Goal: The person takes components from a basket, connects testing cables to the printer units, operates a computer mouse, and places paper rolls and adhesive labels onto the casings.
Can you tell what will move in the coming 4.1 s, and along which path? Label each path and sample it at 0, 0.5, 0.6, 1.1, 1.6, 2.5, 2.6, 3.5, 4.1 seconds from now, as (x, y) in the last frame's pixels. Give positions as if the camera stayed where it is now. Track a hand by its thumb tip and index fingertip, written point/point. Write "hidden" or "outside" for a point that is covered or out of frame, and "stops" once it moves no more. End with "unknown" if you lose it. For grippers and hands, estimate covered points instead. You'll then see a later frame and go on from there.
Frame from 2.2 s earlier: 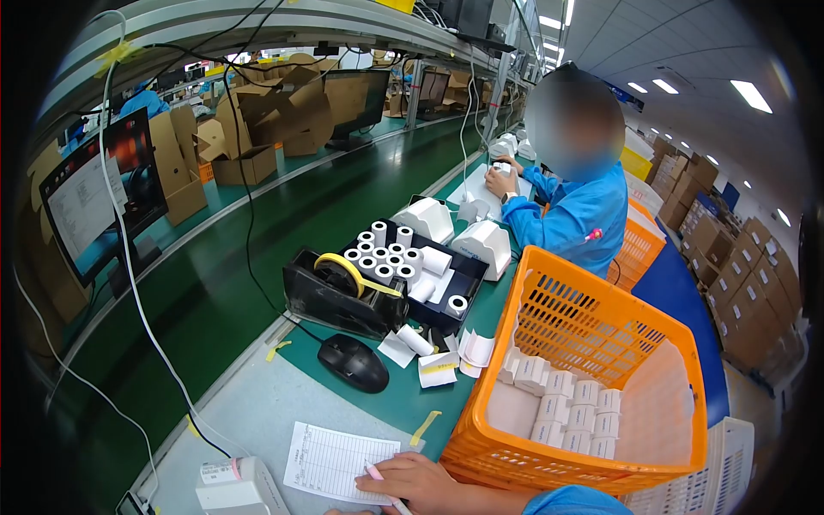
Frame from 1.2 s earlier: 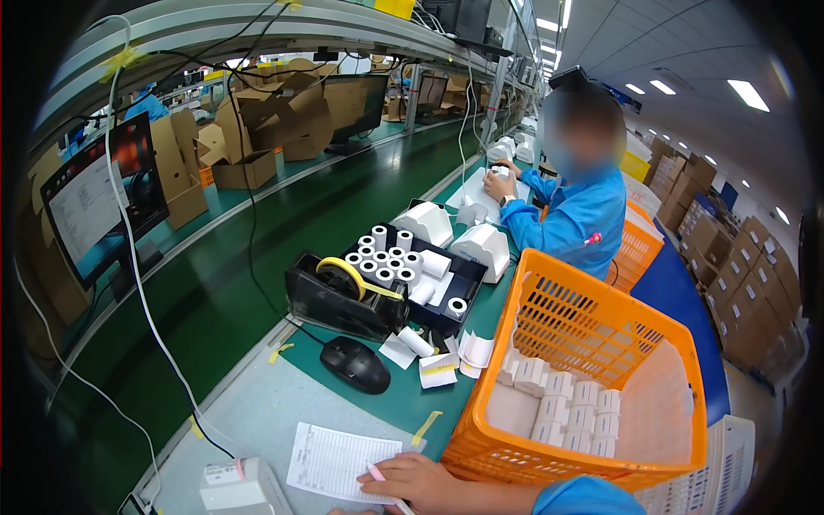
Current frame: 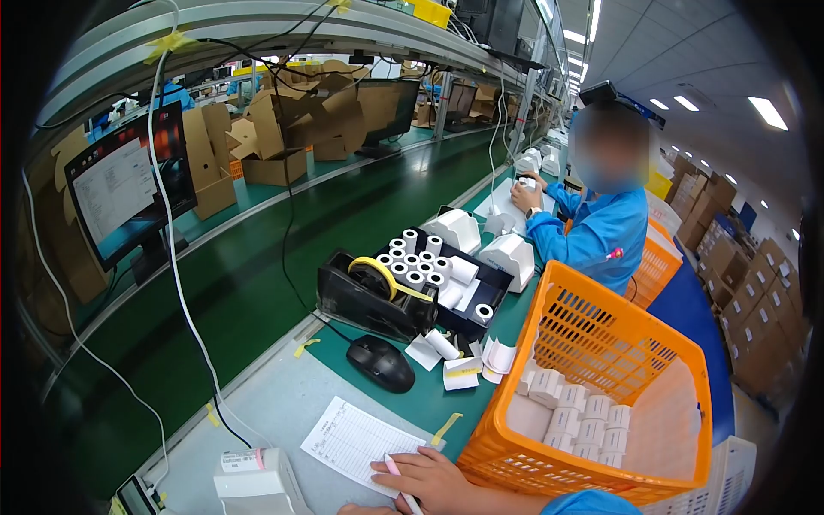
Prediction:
pink and white pen: (402, 484) (401, 485) (401, 484) (385, 502) (389, 501) (395, 499) (396, 498) (396, 495) (391, 491)
left hand: outside outside outside outside/(387, 511) outside/(388, 503) outside/(386, 505) outside/(386, 501) outside/(372, 489) (362, 514)/(370, 488)
right hand: (397, 501)/(377, 477) (396, 500)/(378, 478) (395, 498)/(378, 478) outside outside outside outside outside/(371, 509) outside/(370, 508)

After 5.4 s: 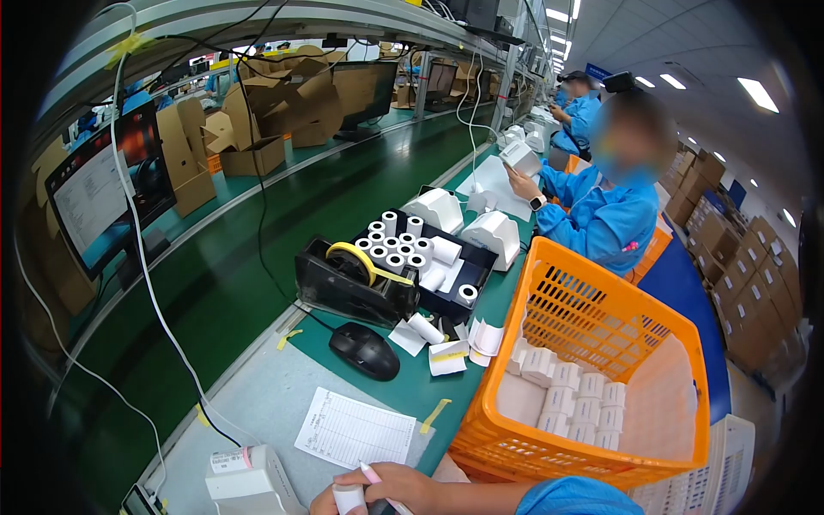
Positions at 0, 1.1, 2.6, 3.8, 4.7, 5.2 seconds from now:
pink and white pen: (384, 488) (532, 389) outside (756, 397) (621, 275) (516, 212)
small white paper roll: (349, 498) hidden hidden (409, 479) (419, 485) hidden
white printer unit with yellow sticker: hidden hidden (683, 513) (759, 347) (484, 194) (502, 186)
left hand: (363, 507)/(360, 482) (384, 505)/(363, 486) (653, 422)/(649, 409) (426, 492)/(401, 479) (411, 490)/(404, 480) (415, 504)/(397, 494)
right hand: (364, 508)/(360, 499) (485, 371)/(486, 335) outside (741, 371)/(760, 353) (499, 212)/(496, 182) (524, 220)/(522, 183)

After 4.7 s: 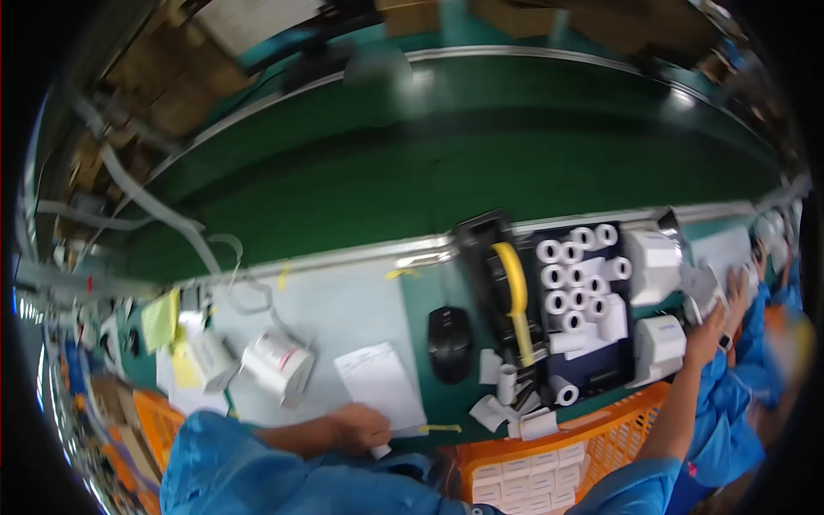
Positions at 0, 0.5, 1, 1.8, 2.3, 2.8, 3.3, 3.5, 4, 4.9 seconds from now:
pink and white pen: (641, 502) (695, 354) outside outside outside outside outside outside outside outside
left hand: (374, 445)/(377, 438) (368, 448)/(367, 434) outside outside outside outside outside outside outside outside/(612, 514)
right hand: (693, 319)/(721, 296) (691, 365)/(727, 341) unknown

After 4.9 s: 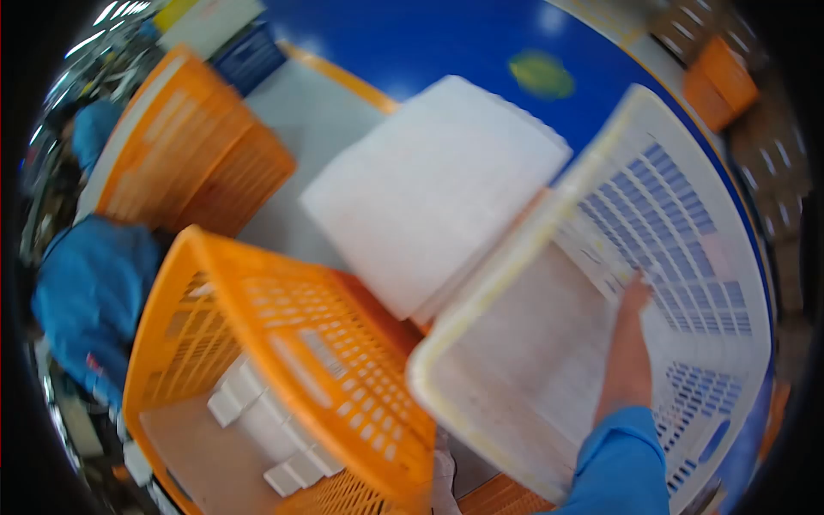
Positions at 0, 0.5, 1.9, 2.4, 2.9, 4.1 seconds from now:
pink and white pen: (700, 253) (747, 186) hidden hidden (196, 502) outside
left hand: (166, 439)/(157, 433) outside unknown
right hand: (631, 269)/(651, 277) (738, 186)/(726, 160) unknown

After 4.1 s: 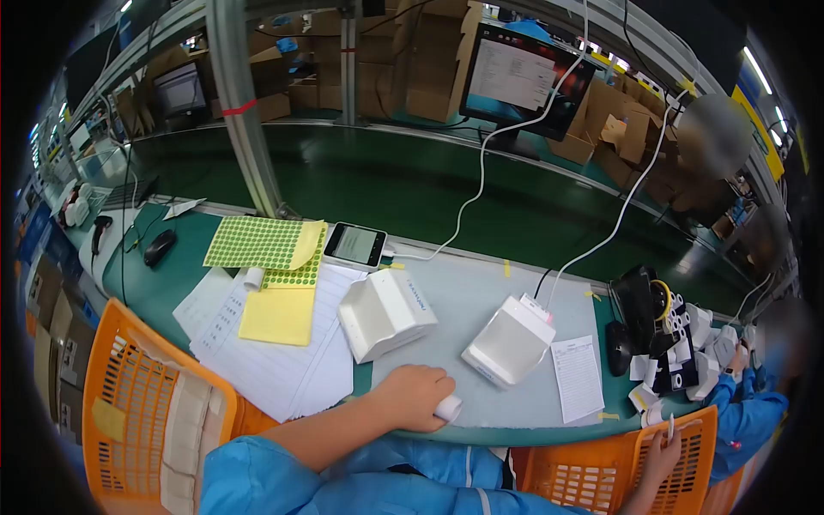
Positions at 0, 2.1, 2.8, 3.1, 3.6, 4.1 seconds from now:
pink and white pen: (671, 430) (578, 414) (398, 334) (306, 274) hidden hidden
small white paper roll: (448, 408) (401, 378) (352, 381) (291, 300) hidden hidden
left hand: (443, 413)/(440, 397) (410, 389)/(412, 370) (388, 372)/(372, 379) (305, 304)/(294, 303) unknown
right hand: (661, 432)/(665, 434) (567, 425)/(587, 417) (486, 434)/(492, 401) outside unknown

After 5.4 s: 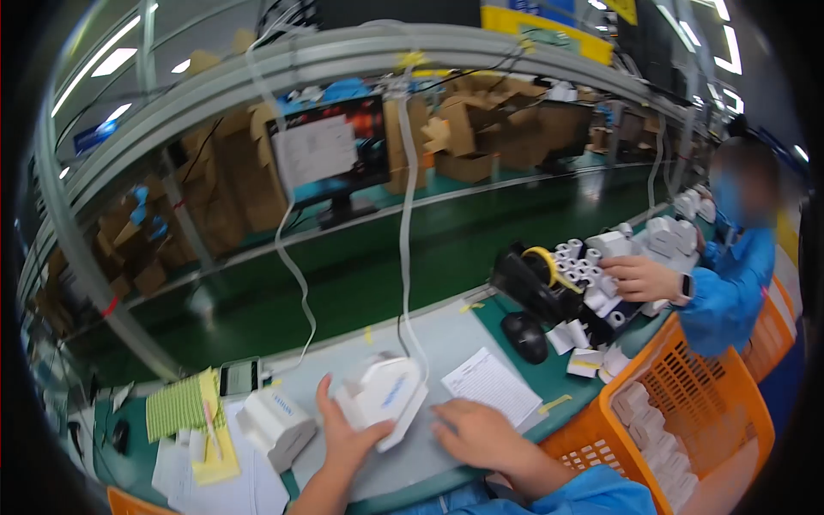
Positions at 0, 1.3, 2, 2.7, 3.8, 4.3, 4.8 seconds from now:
white printer unit with pink label: (384, 399) (404, 437) (385, 433) (406, 438) hidden hidden (458, 407)
left hand: (390, 425)/(332, 375) (390, 488)/(389, 431) (381, 471)/(359, 408) (393, 481)/(392, 404) (412, 484)/(421, 404) unknown
right hand: (435, 432)/(434, 413) (416, 432)/(417, 388) (466, 409)/(456, 398) (409, 481)/(396, 417) (425, 487)/(401, 431) unknown

